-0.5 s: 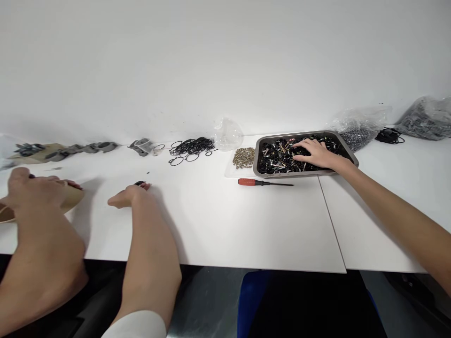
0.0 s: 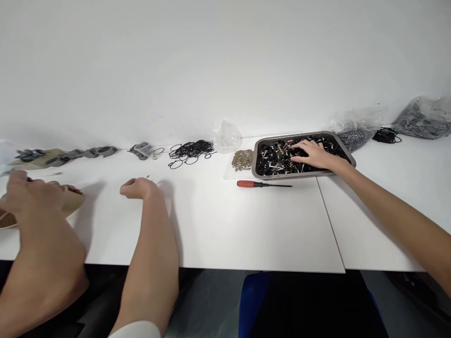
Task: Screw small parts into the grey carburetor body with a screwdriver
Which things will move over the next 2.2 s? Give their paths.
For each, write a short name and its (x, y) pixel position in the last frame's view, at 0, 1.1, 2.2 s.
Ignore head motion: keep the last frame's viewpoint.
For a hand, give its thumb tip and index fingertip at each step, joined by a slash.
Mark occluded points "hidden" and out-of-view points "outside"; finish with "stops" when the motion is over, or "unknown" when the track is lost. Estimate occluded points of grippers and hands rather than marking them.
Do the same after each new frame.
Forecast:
left hand: (149, 168)/(142, 163) (261, 174)/(267, 173) (262, 174)/(266, 177)
right hand: (290, 158)/(290, 150) (288, 169)/(285, 149) (295, 166)/(289, 155)

